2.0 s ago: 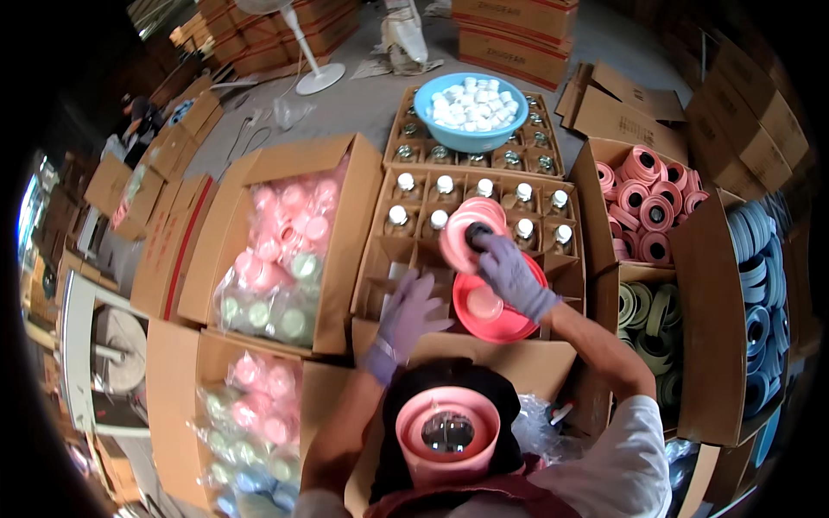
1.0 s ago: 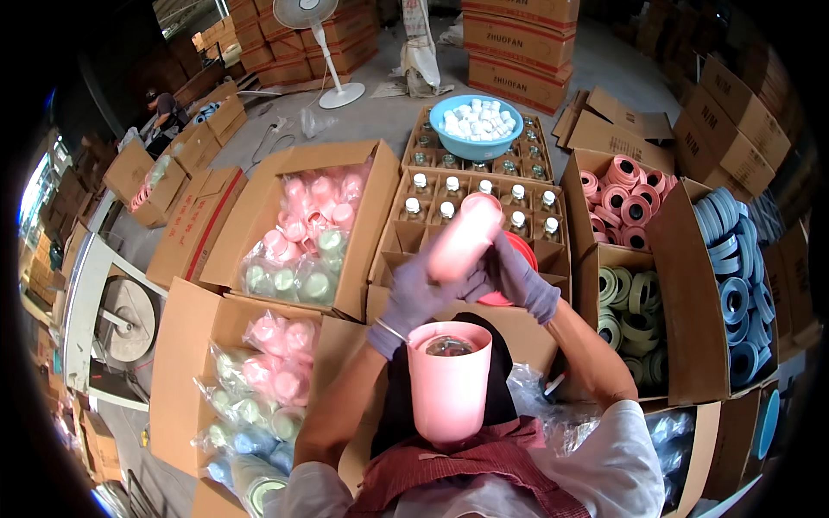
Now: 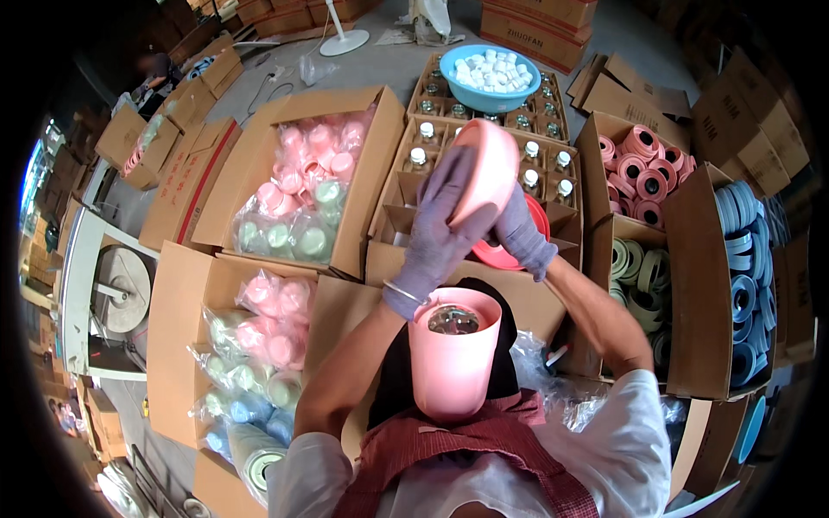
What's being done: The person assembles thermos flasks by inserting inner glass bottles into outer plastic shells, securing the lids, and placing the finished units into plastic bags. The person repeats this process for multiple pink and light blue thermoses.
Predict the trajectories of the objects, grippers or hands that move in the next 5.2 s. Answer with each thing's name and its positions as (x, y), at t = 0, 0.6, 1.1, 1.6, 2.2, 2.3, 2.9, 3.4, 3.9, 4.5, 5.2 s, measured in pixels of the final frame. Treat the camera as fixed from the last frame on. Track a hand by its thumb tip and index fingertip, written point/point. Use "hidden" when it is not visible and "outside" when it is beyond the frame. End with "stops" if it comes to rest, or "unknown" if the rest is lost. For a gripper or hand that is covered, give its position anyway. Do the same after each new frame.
pink thermos body with handle: (453, 356) (453, 356) (453, 356) (453, 378) (492, 390) (492, 389) (490, 363) (469, 382) (471, 358) (476, 350) (464, 349)
pink thermos base with black center: (482, 177) (448, 211) (448, 289) (467, 317) (568, 373) (562, 373) (559, 383) (547, 373) (544, 366) (547, 365) (538, 336)
left hand: (480, 203)/(465, 165) (434, 216)/(452, 206) (427, 327)/(446, 280) (461, 349)/(465, 312) (460, 355)/(455, 335) (458, 362)/(463, 361) (478, 368)/(492, 355) (451, 356)/(458, 344) (464, 361)/(475, 342) (476, 359)/(481, 347) (427, 332)/(436, 314)
right hand: (468, 194)/(471, 174) (441, 236)/(457, 190) (504, 255)/(482, 253) (470, 296)/(450, 297) (564, 345)/(560, 332) (564, 349)/(555, 335) (563, 333)/(535, 332) (564, 340)/(538, 326) (544, 322)/(522, 323) (547, 332)/(531, 324) (540, 316)/(526, 295)

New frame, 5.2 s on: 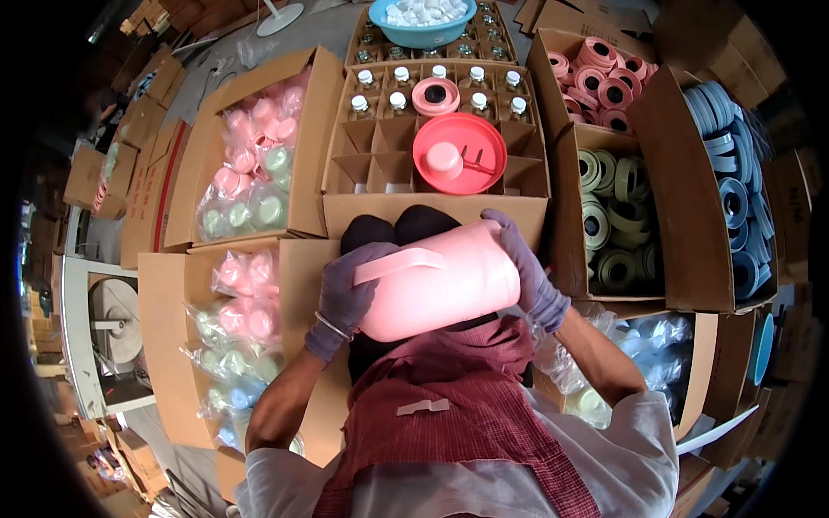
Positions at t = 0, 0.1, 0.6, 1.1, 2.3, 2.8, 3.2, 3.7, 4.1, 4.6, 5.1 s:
pink thermos body with handle: (430, 284) (418, 266) (330, 156) (363, 129) (343, 287) (359, 303) (344, 249) (389, 285) (410, 300) (406, 309) (406, 309)
pink thermos base with black center: (504, 256) (489, 234) (282, 103) (300, 85) (392, 256) (422, 288) (416, 256) (406, 356) (455, 353) hidden hidden
pink cup cap: (443, 159) (443, 159) (450, 163) (438, 174) hidden hidden hidden (393, 179) (399, 208) (389, 215) (389, 215)
red two-pronged tool: (477, 163) (477, 163) (477, 163) (477, 163) (436, 248) (454, 305) (452, 234) (484, 150) stops
clear plastic bag: hidden hidden hidden hidden (568, 334) (568, 334) (568, 334) (568, 334) (587, 342) (483, 228) (399, 179)
left hand: (376, 268)/(382, 248) (352, 255)/(359, 239) (320, 199)/(335, 177) (357, 174)/(378, 158) (324, 271)/(327, 256) (317, 262)/(329, 260) (274, 211)/(275, 204) (363, 229)/(364, 200) (382, 291)/(377, 260) (401, 169)/(419, 173) (369, 202)/(366, 184)
right hand: (500, 232)/(483, 214) (500, 199)/(485, 182) (452, 179)/(436, 159) (450, 191)/(456, 169) (427, 234)/(421, 229) (443, 289)/(443, 279) (441, 236)/(450, 230) (497, 161)/(503, 155) (607, 332)/(619, 347) (452, 188)/(461, 185) (447, 175)/(449, 168)

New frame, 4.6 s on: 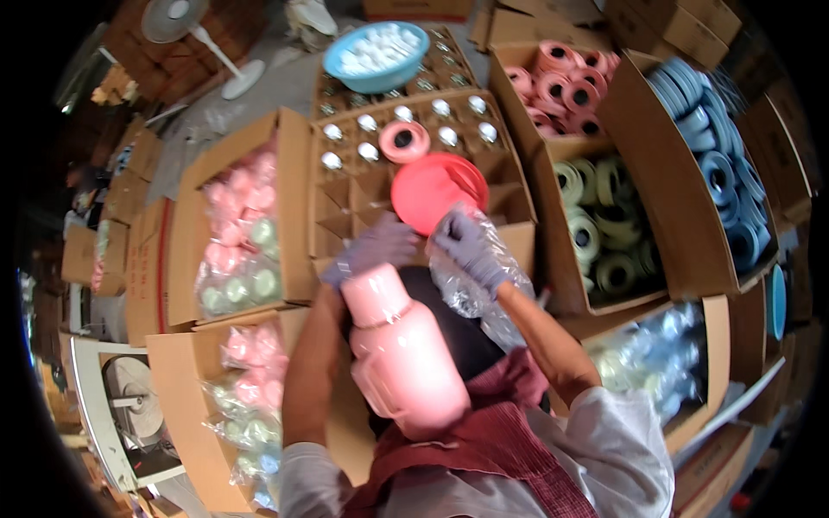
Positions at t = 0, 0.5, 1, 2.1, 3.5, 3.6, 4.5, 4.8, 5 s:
pink thermos body with handle: (412, 369) (412, 369) (425, 367) (349, 404) hidden hidden hidden hidden hidden
pink cup cap: (376, 294) (376, 294) (388, 296) (258, 397) hidden hidden hidden hidden hidden
clear plastic bag: (473, 278) (385, 243) (402, 298) (305, 408) hidden hidden hidden hidden hidden
light blue thermos body with handle: hidden hidden hidden hidden (628, 335) (631, 339) (484, 289) (436, 299) (433, 317)
light blue cup cap: hidden hidden hidden hidden hidden hidden (550, 371) (485, 198) (445, 199)
left hand: (386, 229)/(404, 230) (361, 267)/(355, 249) (370, 401)/(368, 400) (324, 435)/(324, 425) (260, 305)/(250, 294) (268, 296)/(257, 283) (433, 220)/(444, 213) (371, 244)/(388, 246) (387, 277)/(395, 296)
right hand: (438, 239)/(446, 234) (432, 225)/(432, 217) (455, 306)/(452, 295) (414, 400)/(394, 378) (642, 345)/(651, 336) (637, 342)/(649, 332) (557, 390)/(531, 414) (498, 234)/(491, 172) (442, 210)/(449, 182)

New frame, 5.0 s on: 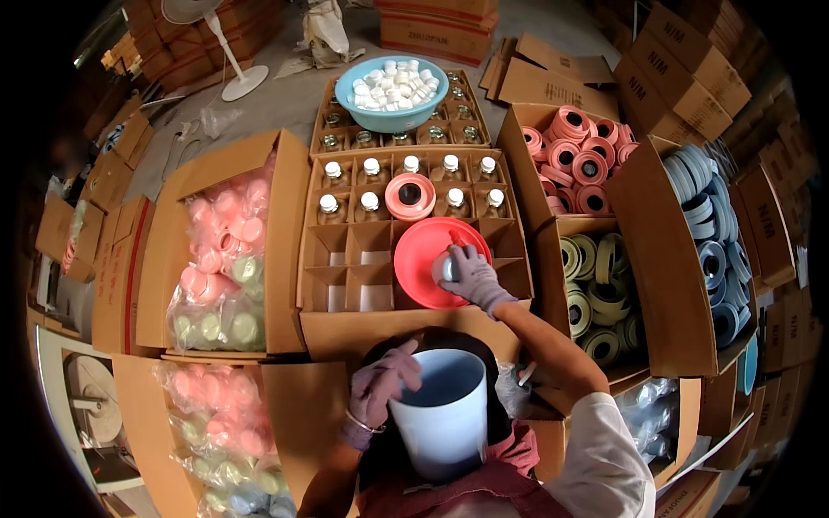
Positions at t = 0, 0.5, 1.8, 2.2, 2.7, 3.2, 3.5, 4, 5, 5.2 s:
light blue thermos body with handle: (440, 412) (424, 370) (395, 449) (386, 456) (418, 364) (418, 383) (423, 376) (459, 427) (440, 439) (440, 439)
glass inner bottle with white stopper: (495, 202) (493, 207) hidden (441, 440) (470, 320) (477, 362) hidden hidden (437, 408) (437, 408)
light blue thermos base with black center: hidden hidden hidden hidden hidden hidden hidden hidden (480, 291) (442, 337)
left hand: (396, 372)/(401, 390) (386, 341)/(399, 358) (314, 413)/(304, 397) (399, 416)/(375, 375) (414, 358)/(399, 323) (405, 364)/(397, 337) (358, 341)/(353, 315) (445, 404)/(426, 384) (488, 347)/(470, 310) (419, 340)/(433, 306)
right hand: (441, 279)/(451, 249) (485, 212)/(493, 198) (463, 486)/(466, 446) (456, 502)/(423, 461) (443, 375)/(464, 305) (468, 422)/(454, 341) (469, 446)/(501, 392) (698, 281)/(697, 286) (493, 333)/(489, 299) (469, 355)/(452, 348)

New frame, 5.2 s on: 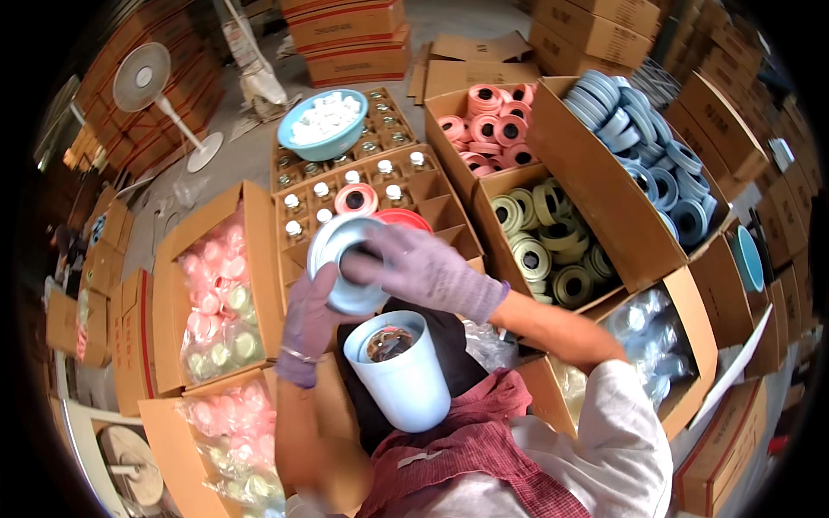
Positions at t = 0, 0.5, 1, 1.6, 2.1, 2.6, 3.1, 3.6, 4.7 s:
light blue thermos body with handle: (400, 373) (400, 373) (400, 373) (400, 373) (399, 390) (409, 391) (448, 380) (429, 363) (430, 358)
light blue thermos base with black center: (352, 264) (371, 223) (359, 274) (366, 291) (383, 339) (426, 342) (508, 360) (499, 347) (497, 339)
left hand: (329, 263)/(348, 249) (401, 265)/(382, 214) (369, 310)/(340, 233) (366, 342)/(361, 286) (376, 377)/(384, 332) (383, 329)/(376, 307) (400, 388)/(409, 366) (389, 346)/(394, 337) (395, 351)/(399, 341)
right hand: (383, 279)/(355, 265) (364, 253)/(345, 239) (368, 284)/(337, 269) (390, 276)/(391, 289) (398, 311)/(386, 312) (437, 389)/(416, 355) (494, 325)/(478, 321) (498, 306)/(480, 299) (488, 301)/(470, 300)

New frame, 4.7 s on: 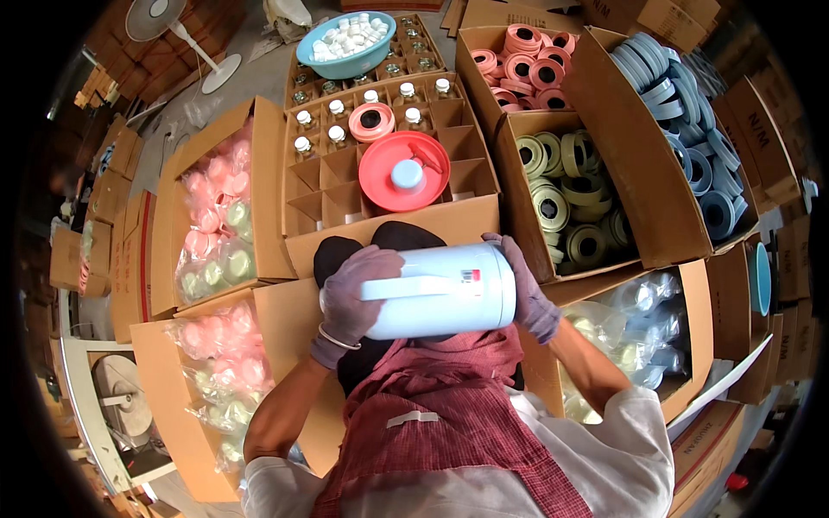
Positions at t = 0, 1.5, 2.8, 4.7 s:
red two-pronged tool: (426, 158) (426, 158) (426, 158) (438, 282)
light blue thermos body with handle: (427, 293) (290, 162) (316, 146) (341, 291)
light blue cup cap: (407, 175) (402, 174) (382, 227) (244, 293)
light blue thermos base with black center: (503, 285) (251, 131) (275, 89) (409, 283)
left hand: (389, 279)/(396, 269) (285, 201)/(302, 186) (322, 208)/(308, 187) (281, 248)/(283, 239)
right hand: (500, 240)/(481, 236) (405, 187)/(392, 162) (398, 213)/(392, 201) (415, 296)/(430, 288)

